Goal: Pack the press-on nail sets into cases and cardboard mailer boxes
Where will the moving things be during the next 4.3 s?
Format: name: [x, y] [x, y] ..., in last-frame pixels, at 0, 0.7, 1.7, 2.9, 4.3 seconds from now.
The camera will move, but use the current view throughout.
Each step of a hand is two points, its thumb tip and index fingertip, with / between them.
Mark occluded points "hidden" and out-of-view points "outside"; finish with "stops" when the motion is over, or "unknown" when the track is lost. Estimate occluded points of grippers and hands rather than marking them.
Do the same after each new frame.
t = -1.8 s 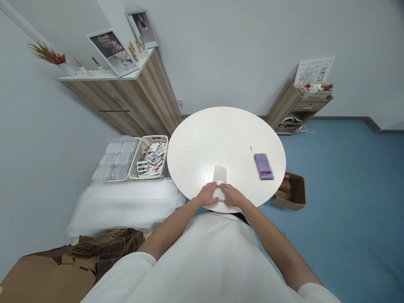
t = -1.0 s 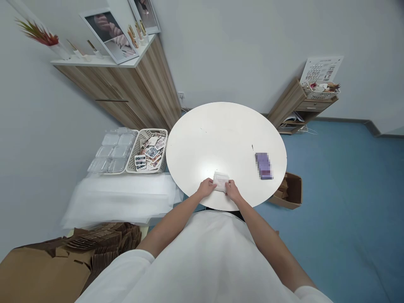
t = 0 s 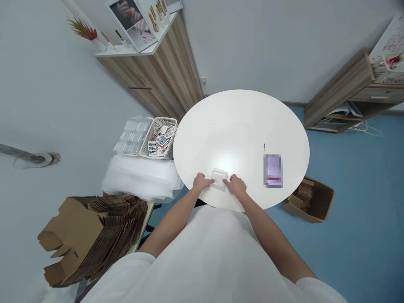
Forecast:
white foam-wrapped nail case: [219, 179] [219, 180] [183, 144] stops
right hand: [225, 181]/[230, 181] [222, 186]/[223, 180] [181, 152]/[187, 145] [189, 180]/[190, 178] [81, 233]/[82, 225]

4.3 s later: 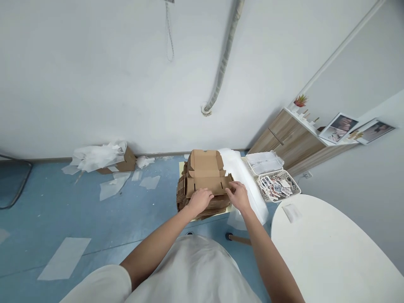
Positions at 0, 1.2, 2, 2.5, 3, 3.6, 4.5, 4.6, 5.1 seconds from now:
brown cardboard mailer box: [206, 175] [211, 174] [245, 182] [299, 226] [321, 284] [318, 284] [316, 284] stops
left hand: [214, 195]/[212, 199] [211, 194]/[209, 188] [218, 185]/[209, 171] [273, 213]/[271, 210] [308, 260]/[305, 258] [304, 256]/[303, 251] [305, 284]/[320, 277] [307, 283]/[321, 278] [309, 290]/[326, 275]
right hand: [227, 189]/[227, 184] [232, 183]/[235, 176] [272, 198]/[273, 191] [348, 272]/[340, 264] outside outside outside outside outside

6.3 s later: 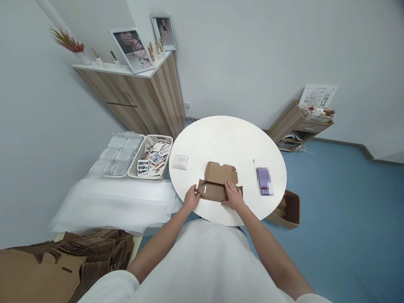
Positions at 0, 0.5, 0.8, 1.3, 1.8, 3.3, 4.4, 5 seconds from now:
brown cardboard mailer box: [218, 185] [217, 184] [217, 185] [215, 186] [215, 186] [218, 185] [224, 186] [229, 178]
left hand: [198, 195]/[197, 185] [199, 192]/[199, 188] [208, 194]/[202, 187] [200, 194]/[201, 191] [206, 197]/[200, 182] [210, 205]/[208, 180] unknown
right hand: [223, 204]/[225, 183] [219, 205]/[224, 182] [217, 207]/[221, 183] [220, 211]/[219, 184] [220, 211]/[219, 184] [233, 193]/[233, 190] [233, 200]/[235, 193] [238, 196]/[242, 185]

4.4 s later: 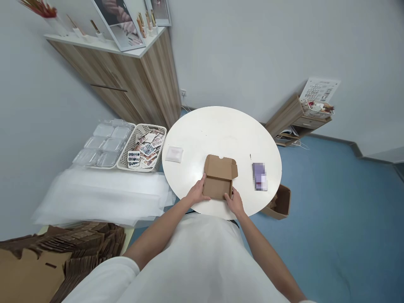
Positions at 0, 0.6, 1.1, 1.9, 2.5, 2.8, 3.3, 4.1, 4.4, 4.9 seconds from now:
white foam-wrapped nail case: [174, 154] [174, 154] [174, 154] [174, 154] [175, 155] [177, 163] [190, 168] [225, 176] [225, 174] [223, 177]
brown cardboard mailer box: [218, 180] [224, 171] [224, 170] stops
right hand: [227, 194]/[230, 186] [232, 190]/[236, 179] [236, 189]/[241, 179] [187, 168]/[190, 165] [179, 155]/[180, 156] [182, 163]/[184, 165] [195, 171]/[198, 172] [232, 182]/[233, 180] [231, 181]/[231, 179] [229, 183]/[228, 181]

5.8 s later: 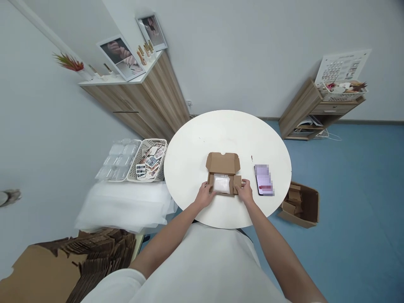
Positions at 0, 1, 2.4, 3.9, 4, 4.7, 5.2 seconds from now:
brown cardboard mailer box: [223, 177] [222, 179] [221, 178] [223, 178] [223, 180] [222, 183] [222, 185]
left hand: [215, 193]/[213, 187] [214, 196]/[212, 188] [204, 171]/[208, 173] [198, 168]/[212, 174] [197, 168]/[211, 175] [209, 176]/[212, 180] [209, 173]/[211, 180]
right hand: [238, 186]/[242, 181] [239, 188]/[244, 180] [233, 184]/[234, 172] [235, 183]/[235, 172] [237, 185]/[234, 175] [240, 176]/[235, 178] [238, 173]/[235, 180]

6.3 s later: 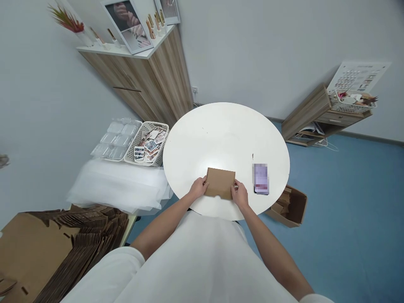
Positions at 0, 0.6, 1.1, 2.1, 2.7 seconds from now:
brown cardboard mailer box: [220, 183] [219, 181] [220, 175] [222, 173] [221, 180]
left hand: [208, 183]/[210, 182] [210, 193]/[207, 176] [209, 171]/[208, 175] [208, 172]/[208, 167] [208, 183]/[207, 174]
right hand: [233, 187]/[233, 180] [231, 196]/[234, 181] [235, 168]/[231, 174] [236, 174]/[234, 169] [235, 184]/[236, 174]

